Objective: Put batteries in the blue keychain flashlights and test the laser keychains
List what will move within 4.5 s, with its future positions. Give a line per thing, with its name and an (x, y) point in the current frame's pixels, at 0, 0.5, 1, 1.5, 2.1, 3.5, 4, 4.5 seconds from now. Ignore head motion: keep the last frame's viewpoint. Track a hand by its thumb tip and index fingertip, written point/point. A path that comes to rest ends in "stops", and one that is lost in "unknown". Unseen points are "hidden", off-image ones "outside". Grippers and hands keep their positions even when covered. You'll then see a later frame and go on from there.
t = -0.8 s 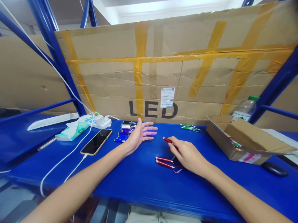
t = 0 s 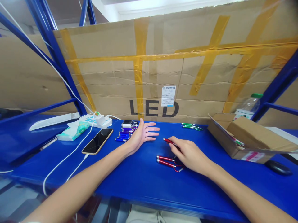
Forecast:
red laser keychain flashlight: (171, 142) (168, 147) (172, 142) (169, 146) (166, 156) stops
left hand: (143, 116)/(157, 124) (143, 116)/(157, 124) (149, 118)/(157, 125) (155, 130)/(155, 134) (155, 137)/(156, 140) (108, 138)/(98, 133) (108, 137)/(97, 131) unknown
right hand: (170, 144)/(168, 146) (167, 149)/(163, 151) (171, 143)/(172, 144) (169, 146)/(169, 148) (165, 148)/(169, 158) (178, 142)/(176, 137) (180, 143)/(177, 138) (180, 142)/(178, 138)

